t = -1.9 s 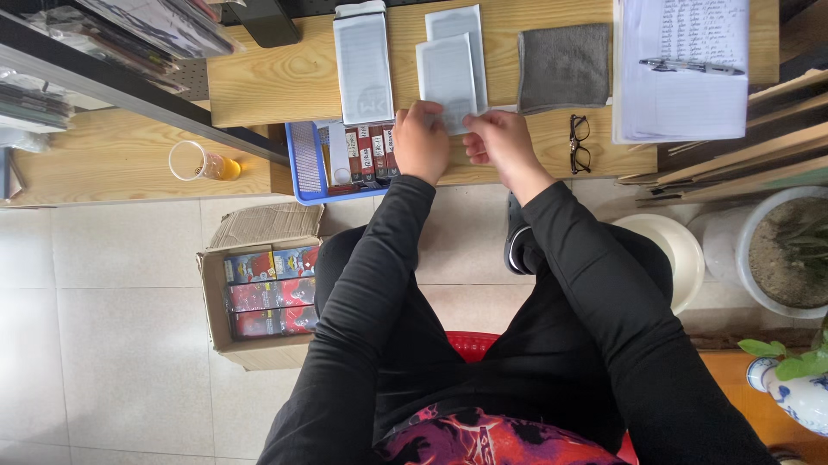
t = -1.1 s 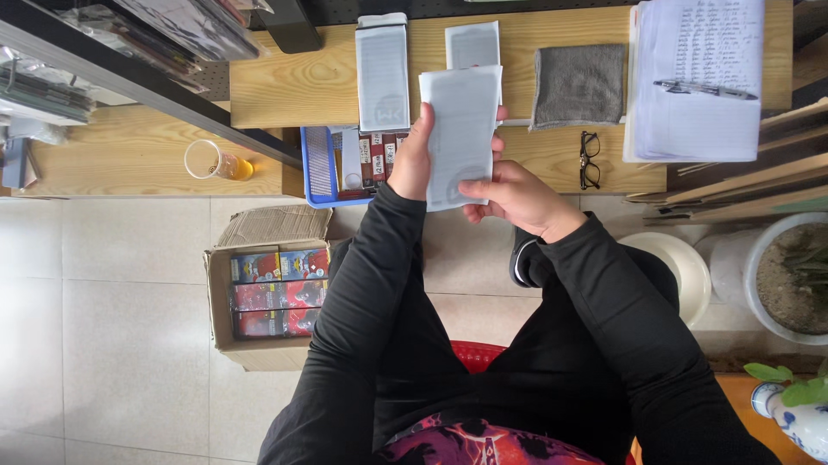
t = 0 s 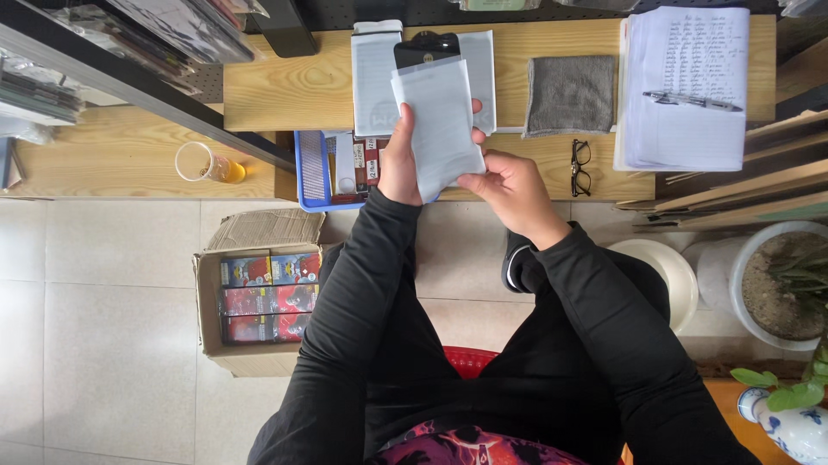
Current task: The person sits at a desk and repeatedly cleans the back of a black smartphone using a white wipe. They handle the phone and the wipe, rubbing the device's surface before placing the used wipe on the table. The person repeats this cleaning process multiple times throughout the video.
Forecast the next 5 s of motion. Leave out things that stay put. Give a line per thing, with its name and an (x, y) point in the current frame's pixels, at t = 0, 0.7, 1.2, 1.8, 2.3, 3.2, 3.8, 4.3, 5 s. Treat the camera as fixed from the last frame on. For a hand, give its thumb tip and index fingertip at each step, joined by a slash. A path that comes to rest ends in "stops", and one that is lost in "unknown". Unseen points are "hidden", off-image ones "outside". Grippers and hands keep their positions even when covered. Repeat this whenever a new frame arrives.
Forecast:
white paper sleeve: (437, 127) (514, 217) (522, 238) (495, 203) (470, 174) (408, 141) (461, 171) (426, 147) (473, 173)
black screen protector: (433, 97) (527, 158) (560, 134) (509, 173) (475, 176) (421, 144) (471, 176) (436, 147) (477, 180)
left hand: (403, 106)/(470, 97) (506, 197)/(559, 188) (514, 231)/(568, 214) (477, 167)/(545, 175) (446, 145)/(501, 138) (379, 116)/(441, 109) (447, 145)/(495, 144) (394, 120)/(460, 117) (460, 147)/(500, 167)
right hand: (460, 181)/(465, 186) (587, 122)/(507, 106) (640, 84)/(570, 70) (564, 107)/(511, 108) (520, 154)/(504, 95) (441, 249)/(407, 202) (509, 173)/(497, 104) (436, 244)/(408, 197) (499, 181)/(490, 111)

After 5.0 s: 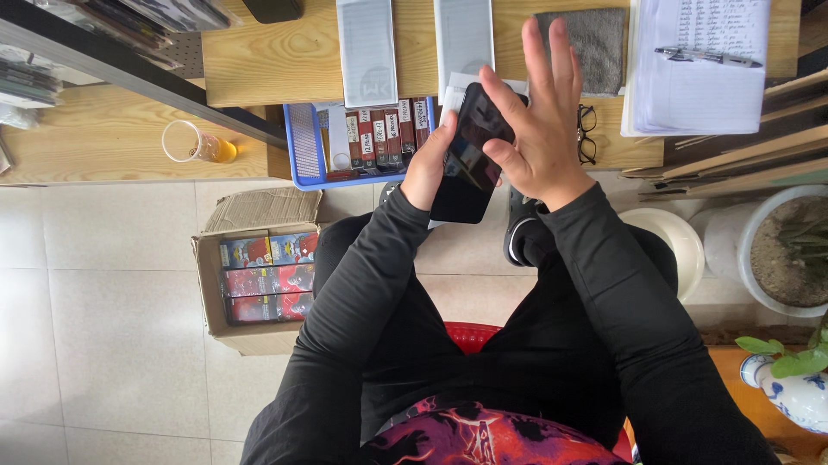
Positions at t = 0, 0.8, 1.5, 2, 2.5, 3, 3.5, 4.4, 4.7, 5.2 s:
white paper sleeve: (468, 146) (451, 137) (417, 115) (393, 98) (388, 98) (383, 99) (401, 101) (455, 122) (467, 119) (440, 92)
black screen protector: (474, 154) (462, 138) (434, 119) (396, 101) (394, 94) (386, 94) (407, 97) (475, 126) (482, 128) (525, 124)
left hand: (454, 119)/(498, 138) (428, 111)/(485, 102) (392, 90)/(452, 68) (350, 80)/(407, 50) (339, 79)/(389, 52) (331, 77)/(380, 44) (354, 75)/(416, 65) (490, 174)/(480, 74) (501, 186)/(479, 73) (469, 123)/(444, 64)
right hand: (495, 154)/(484, 77) (503, 135)/(500, 57) (481, 164)/(463, 93) (465, 185)/(438, 128) (445, 219)/(417, 164) (474, 176)/(456, 123) (449, 217)/(423, 162) (506, 161)/(466, 119) (525, 128)/(507, 68) (578, 72)/(537, 36)

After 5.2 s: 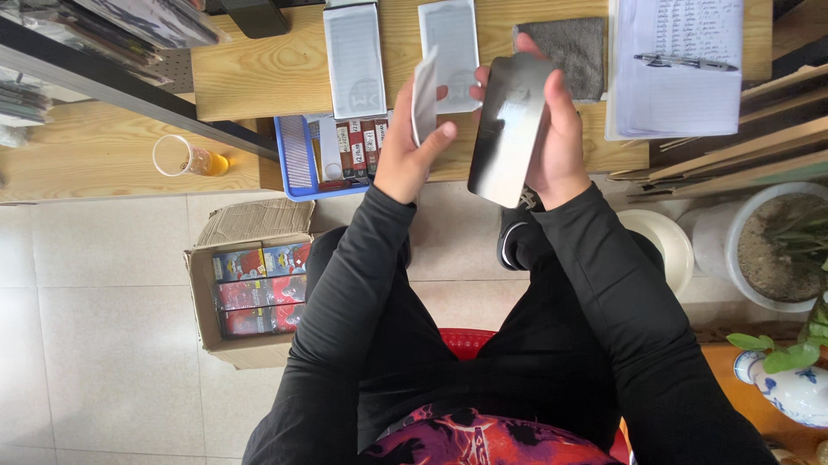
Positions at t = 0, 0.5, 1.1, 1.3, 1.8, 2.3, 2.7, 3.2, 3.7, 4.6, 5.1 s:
white paper sleeve: (424, 101) (437, 119) (435, 117) (434, 117) (435, 116) (436, 116) (438, 104) (429, 137) (428, 138) (433, 134) (440, 136)
black screen protector: (508, 130) (508, 140) (504, 139) (503, 140) (503, 138) (503, 139) (499, 136) (450, 125) (446, 130) (447, 124) (453, 127)
left hand: (453, 131)/(429, 73) (460, 131)/(453, 86) (456, 121)/(451, 101) (455, 120)/(447, 99) (456, 117)/(444, 93) (454, 118)/(449, 100) (467, 129)/(443, 85) (417, 121)/(475, 103) (404, 114)/(481, 120) (404, 108)/(476, 109) (414, 108)/(479, 108)
right hand: (557, 80)/(517, 46) (565, 88)/(492, 64) (556, 98)/(491, 71) (547, 102)/(490, 75) (549, 89)/(493, 68) (549, 90)/(492, 74) (534, 101)/(501, 63) (506, 109)/(494, 69) (494, 128)/(474, 133) (486, 115)/(481, 136) (492, 107)/(476, 106)

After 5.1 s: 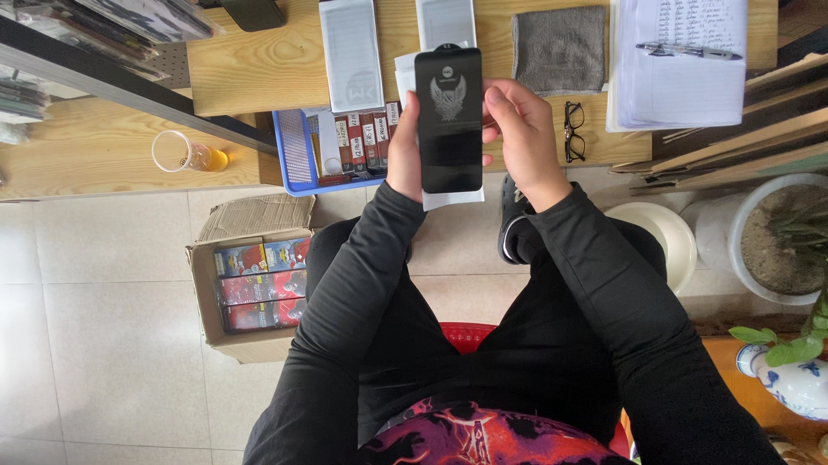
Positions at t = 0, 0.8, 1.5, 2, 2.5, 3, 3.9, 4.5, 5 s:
white paper sleeve: (437, 129) (460, 127) (460, 148) (456, 162) (450, 172) (451, 134) (454, 160) (466, 151) (466, 153)
black screen protector: (450, 120) (525, 119) (509, 134) (539, 93) (552, 74) (522, 93) hidden hidden hidden
left hand: (410, 101)/(477, 100) (462, 128)/(458, 139) (469, 133)/(469, 126) (453, 111)/(462, 112) (462, 123)/(434, 146) (471, 132)/(471, 126) (455, 111)/(460, 118) (474, 136)/(471, 129) (474, 136)/(468, 132)
right hand: (489, 99)/(473, 98) (563, 79)/(558, 17) (538, 91)/(527, 31) (609, 50)/(573, 18) (616, 44)/(592, 30) (591, 47)/(585, 28) (465, 136)/(461, 108) (478, 118)/(481, 103) (479, 116)/(479, 109)

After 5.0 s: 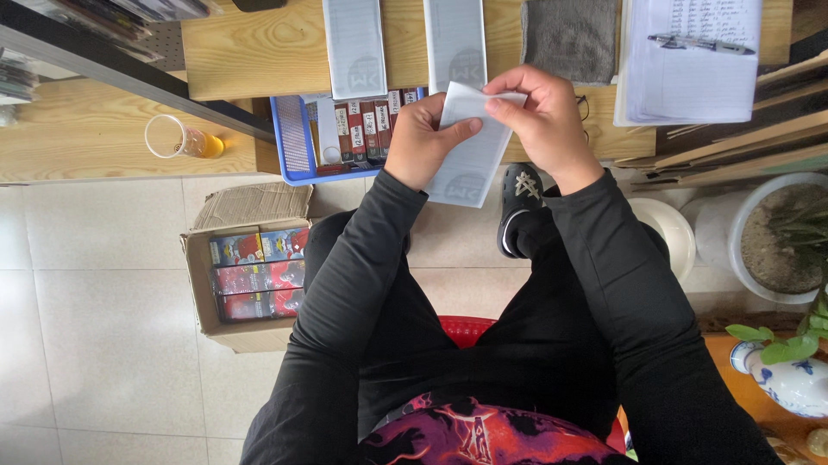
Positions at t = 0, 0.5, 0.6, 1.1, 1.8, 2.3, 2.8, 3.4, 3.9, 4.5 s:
white paper sleeve: (472, 145) (436, 111) (429, 125) (459, 82) (507, 115) (483, 150) (464, 149) (397, 110) (433, 72) (351, 37)
left hand: (482, 128)/(475, 123) (420, 72)/(423, 86) (388, 61)/(388, 99) (453, 94)/(447, 96) (482, 124)/(476, 121) (477, 119)/(484, 106) (453, 98)/(463, 113) (348, 50)/(354, 92) (413, 112)/(401, 58) (350, 80)/(345, 42)
right hand: (488, 107)/(487, 100) (440, 191)/(439, 195) (435, 202)/(434, 208) (462, 128)/(503, 155) (533, 66)/(513, 86) (490, 99)/(525, 128) (491, 91)/(489, 99) (433, 170)/(439, 193) (455, 128)/(456, 160) (450, 146)/(450, 161)

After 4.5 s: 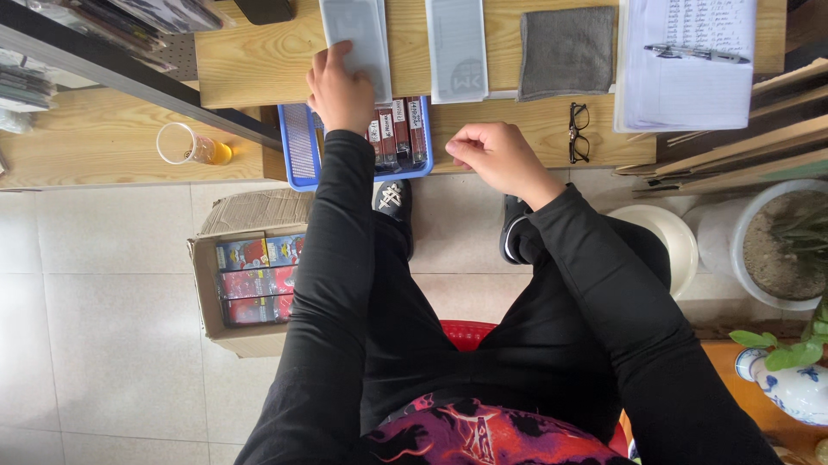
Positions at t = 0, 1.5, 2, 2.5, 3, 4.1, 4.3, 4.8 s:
white paper sleeve: (457, 46) (457, 46) (457, 46) (457, 46) (457, 46) (472, 57) (484, 37) (431, 91)
left hand: (354, 87)/(351, 52) (389, 102)/(404, 116) (411, 183)/(418, 178) (291, 344)/(291, 345) (261, 224)/(260, 215) (453, 118)/(451, 132) (457, 115)/(456, 124) (425, 72)/(448, 59)
right hand: (451, 150)/(451, 165) (625, 215)/(619, 213) (641, 362)/(650, 372) (681, 304)/(695, 331) (594, 161)/(609, 180) (475, 106)/(481, 122) (474, 96)/(478, 126) (438, 165)/(452, 180)

